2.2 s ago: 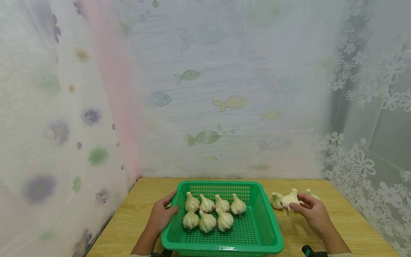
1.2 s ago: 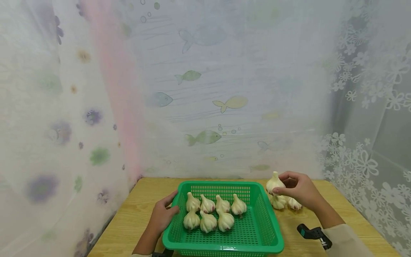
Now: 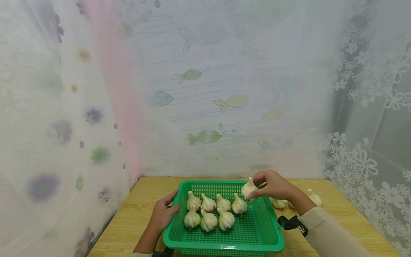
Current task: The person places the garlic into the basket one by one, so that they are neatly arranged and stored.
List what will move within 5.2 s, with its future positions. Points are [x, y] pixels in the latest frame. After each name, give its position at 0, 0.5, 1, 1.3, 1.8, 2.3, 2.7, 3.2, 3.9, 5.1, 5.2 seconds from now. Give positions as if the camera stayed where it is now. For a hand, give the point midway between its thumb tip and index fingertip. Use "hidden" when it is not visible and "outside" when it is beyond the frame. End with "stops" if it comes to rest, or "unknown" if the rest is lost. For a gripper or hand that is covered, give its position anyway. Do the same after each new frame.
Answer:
white garlic bulb: [249, 191] [244, 200] [241, 208] [240, 212] [241, 216] [242, 219] stops
right hand: [252, 193] [249, 200] [246, 205] [237, 211] [237, 212] [238, 215] [238, 220] [238, 219] [238, 213] [257, 187] [261, 186]

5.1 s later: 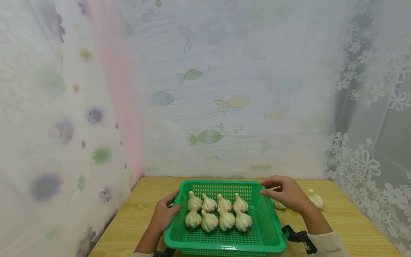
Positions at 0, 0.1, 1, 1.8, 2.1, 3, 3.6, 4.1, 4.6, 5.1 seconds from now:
white garlic bulb: [316, 201] [316, 201] [316, 201] [314, 200] [314, 200] [311, 201] [312, 201] [314, 200] [312, 194] [302, 187]
right hand: [259, 188] [262, 187] [309, 181] [308, 195] [309, 196] [311, 198] [311, 200] [313, 198] [312, 193] [301, 187]

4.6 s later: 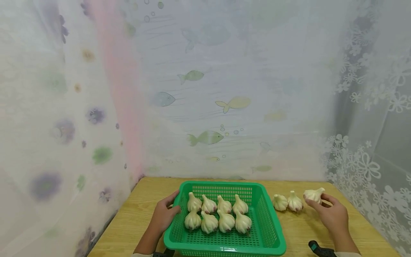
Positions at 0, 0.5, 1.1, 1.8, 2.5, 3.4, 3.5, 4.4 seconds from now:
white garlic bulb: [313, 196] [302, 189] [283, 185] [253, 186] [225, 202] [198, 222] [196, 224] [189, 234]
right hand: [312, 195] [301, 189] [281, 188] [252, 188] [224, 204] [200, 223] [198, 225] [189, 232]

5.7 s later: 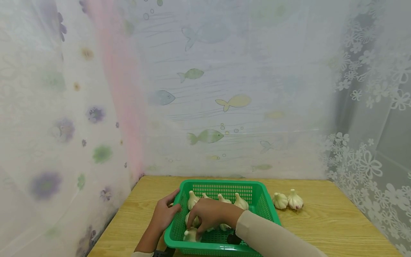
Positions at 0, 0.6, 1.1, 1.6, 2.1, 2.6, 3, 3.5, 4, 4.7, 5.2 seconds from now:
right hand: [189, 235] [188, 231] [193, 226] [199, 225] [211, 219] [228, 202] [242, 191] [263, 182] [288, 178] [297, 189] [292, 194]

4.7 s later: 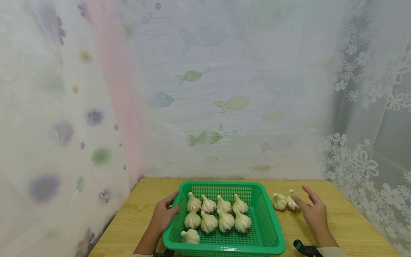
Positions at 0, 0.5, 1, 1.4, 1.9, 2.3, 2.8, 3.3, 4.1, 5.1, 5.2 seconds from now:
white garlic bulb: [293, 202] [294, 200] [294, 201] [296, 199] [299, 197] [300, 197] [302, 195] [302, 194] [301, 188] [295, 184] [295, 184]
right hand: [296, 189] [291, 195] [291, 198] [295, 196] [299, 195] [300, 195] [302, 194] [303, 193] [301, 187] [296, 184] [295, 183]

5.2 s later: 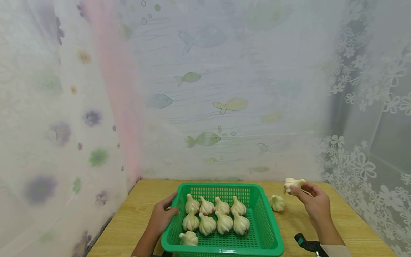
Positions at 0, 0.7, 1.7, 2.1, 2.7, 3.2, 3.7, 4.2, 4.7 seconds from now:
white garlic bulb: [293, 186] [288, 182] [272, 183] [263, 186] [240, 192] [228, 199] [218, 214] [213, 226] [211, 232]
right hand: [293, 185] [288, 180] [273, 180] [264, 182] [240, 188] [228, 195] [217, 209] [211, 220] [208, 226]

